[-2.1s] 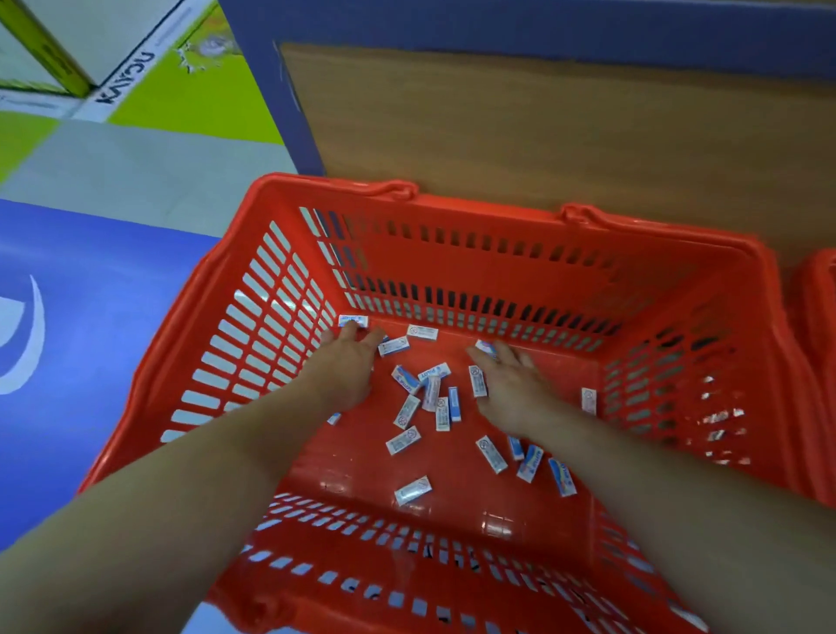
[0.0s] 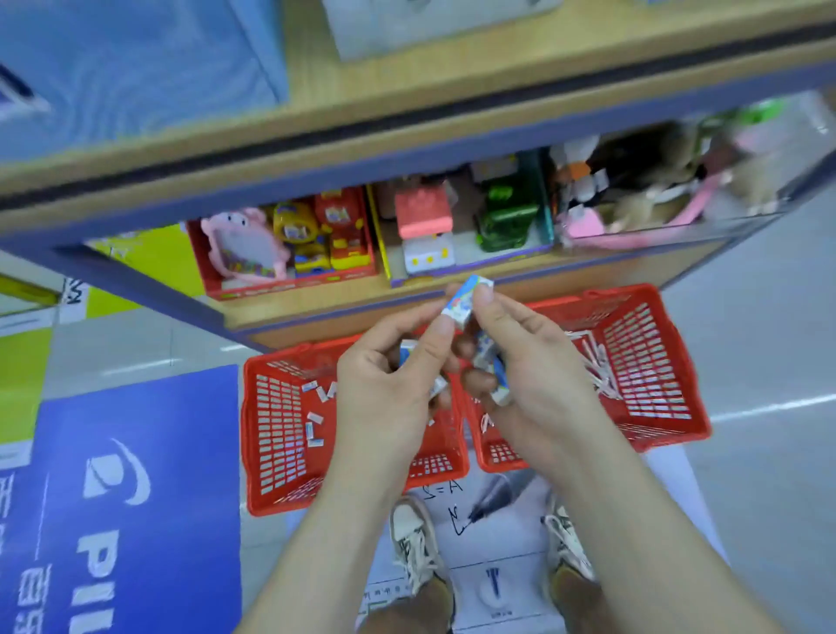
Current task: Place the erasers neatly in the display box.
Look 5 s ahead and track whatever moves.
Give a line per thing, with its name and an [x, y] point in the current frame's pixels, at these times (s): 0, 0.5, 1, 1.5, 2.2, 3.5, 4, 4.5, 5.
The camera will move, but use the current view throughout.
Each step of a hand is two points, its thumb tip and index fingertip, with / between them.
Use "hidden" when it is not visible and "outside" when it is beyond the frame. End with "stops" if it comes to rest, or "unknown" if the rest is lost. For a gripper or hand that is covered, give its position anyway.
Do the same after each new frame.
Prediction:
blue and white Pilot eraser: [466, 299] outside outside outside outside hidden outside stops
blue and white Pilot eraser: [486, 350] outside outside outside outside outside outside outside outside
blue and white Pilot eraser: [500, 386] outside outside outside hidden outside outside hidden hidden
right hand: [468, 291]/[447, 309] outside outside outside outside outside outside outside outside

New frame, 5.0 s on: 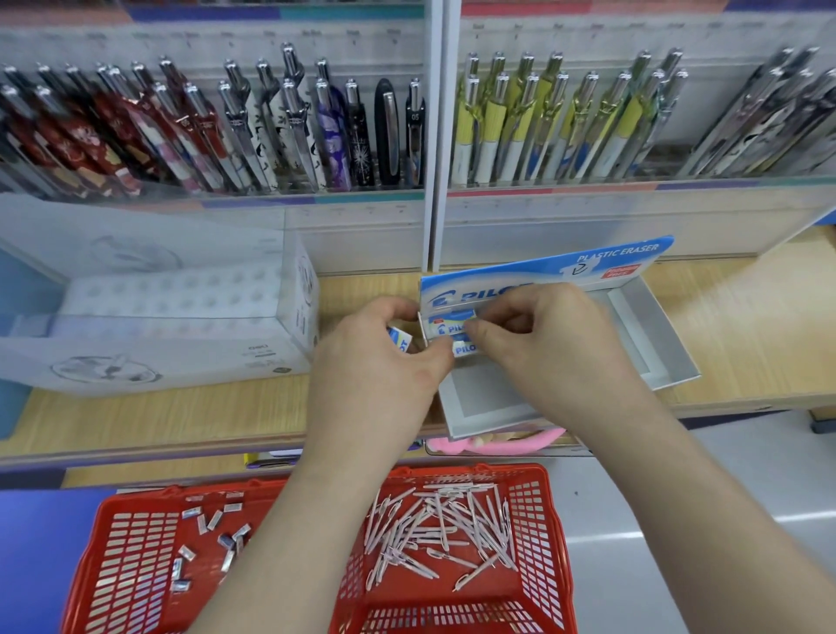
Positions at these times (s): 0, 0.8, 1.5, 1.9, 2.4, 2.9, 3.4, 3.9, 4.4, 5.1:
blue and white Pilot eraser: hidden [518, 346] [500, 380] [485, 379] [464, 368] stops
blue and white Pilot eraser: [398, 339] [443, 408] [398, 404] [375, 370] [387, 370] [396, 382] [486, 362] [503, 390] [477, 395] [474, 390]
blue and white Pilot eraser: hidden hidden hidden hidden hidden hidden hidden [427, 419] [390, 400] [397, 390]
left hand: [454, 326]/[433, 305] [516, 364]/[504, 349] [476, 364]/[478, 375] [434, 337]/[417, 347] [449, 351]/[431, 365] [387, 313]/[423, 316] [497, 327]/[513, 270] [513, 413]/[520, 368] [457, 390]/[450, 354] [460, 383]/[449, 355]
right hand: [463, 320]/[469, 331] [509, 371]/[481, 345] [501, 394]/[491, 362] [487, 363]/[501, 352] [468, 353]/[463, 332] [519, 323]/[502, 326] [444, 412]/[477, 336] [521, 374]/[512, 385] [485, 369]/[507, 386] [464, 395]/[480, 353]

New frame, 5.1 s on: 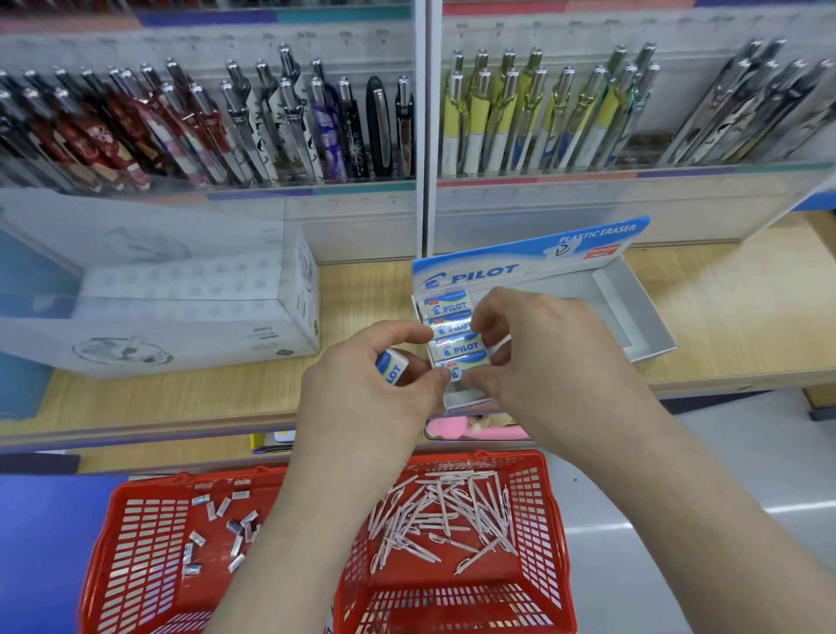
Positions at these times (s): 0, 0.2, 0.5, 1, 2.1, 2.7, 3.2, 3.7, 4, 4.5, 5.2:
Pilot eraser display box: [541, 311] [541, 311] [541, 311] [541, 311] [541, 317] [540, 307] [527, 288] stops
blue and white Pilot eraser: [391, 367] [386, 363] [429, 347] [515, 360] [465, 387] [463, 381] stops
left hand: [451, 362]/[440, 336] [427, 337]/[436, 329] [447, 292]/[487, 281] [546, 395]/[545, 329] [446, 373]/[440, 315] [436, 357]/[465, 317] [201, 621]/[227, 608] outside [193, 604]/[202, 579] [249, 552]/[252, 532] [177, 572]/[174, 565]
right hand: [455, 374]/[469, 334] [457, 365]/[469, 325] [451, 403]/[444, 376] [529, 343]/[492, 354] [466, 366]/[468, 354] [486, 316]/[470, 321] [302, 521]/[289, 528] [223, 615]/[217, 590] [265, 579]/[271, 542] [290, 562]/[289, 544] [180, 577]/[173, 571]

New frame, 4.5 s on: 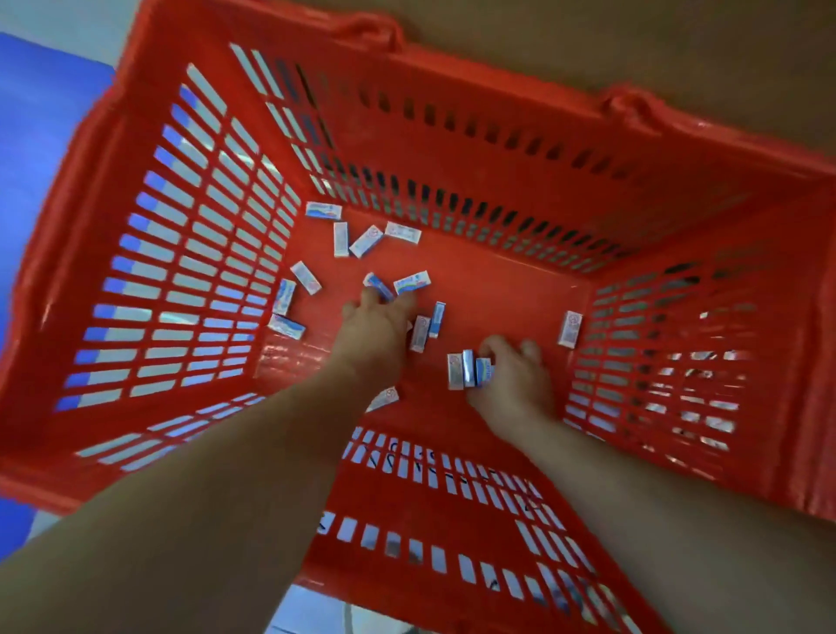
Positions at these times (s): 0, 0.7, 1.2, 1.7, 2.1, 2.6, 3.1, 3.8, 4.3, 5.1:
left hand: [400, 342]/[411, 309] [496, 244]/[482, 191] unknown
right hand: [471, 391]/[478, 360] [513, 279]/[484, 220] unknown

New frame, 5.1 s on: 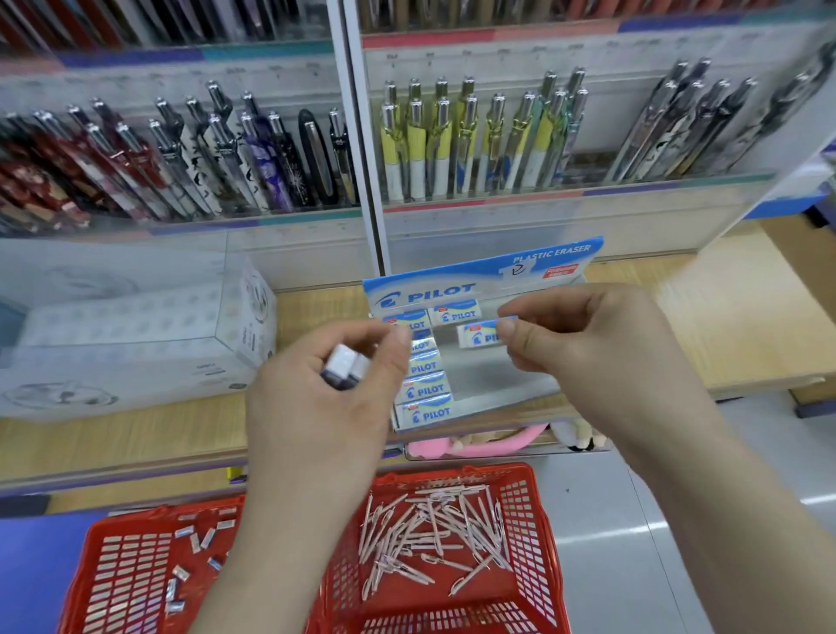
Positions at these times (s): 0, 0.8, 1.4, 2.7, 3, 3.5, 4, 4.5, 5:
blue and white Pilot eraser: [482, 333] [459, 331] stops
blue and white Pilot eraser: hidden hidden [453, 392] [512, 380] [495, 355] [467, 353] [468, 350] hidden hidden
blue and white Pilot eraser: [342, 366] [359, 361] hidden [402, 386] [370, 394] [373, 380] [376, 382] [415, 366] [480, 364]
left hand: [416, 325]/[414, 349] [402, 329]/[404, 319] [447, 329]/[472, 313] [494, 392]/[496, 355] [437, 366]/[439, 357] [411, 355]/[385, 303] [416, 355]/[383, 295] [445, 377]/[459, 307] [438, 341]/[469, 337]
right hand: [496, 323]/[498, 319] [476, 312]/[474, 312] [436, 425]/[439, 357] [522, 369]/[492, 356] [495, 371]/[497, 353] [488, 338]/[482, 342] [459, 358]/[472, 317] [450, 374]/[432, 328] [488, 371]/[481, 372]

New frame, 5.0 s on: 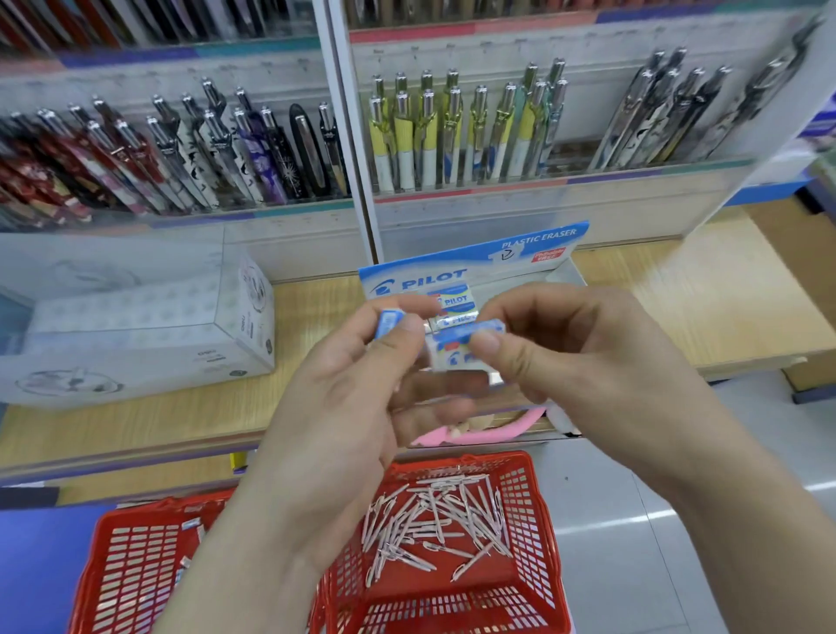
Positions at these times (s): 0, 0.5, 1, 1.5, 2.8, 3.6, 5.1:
blue and white Pilot eraser: [389, 324] [387, 360] [349, 372] [358, 372] [496, 353] [470, 378] hidden
left hand: [425, 323]/[454, 319] [451, 338]/[454, 324] [395, 354]/[397, 350] [396, 355]/[402, 348] [438, 340]/[451, 341] [408, 371]/[376, 298] outside
right hand: [471, 349]/[466, 352] [486, 335]/[480, 323] [460, 354]/[479, 331] [457, 351]/[481, 346] [503, 345]/[503, 336] [478, 361]/[486, 349] [135, 631]/outside

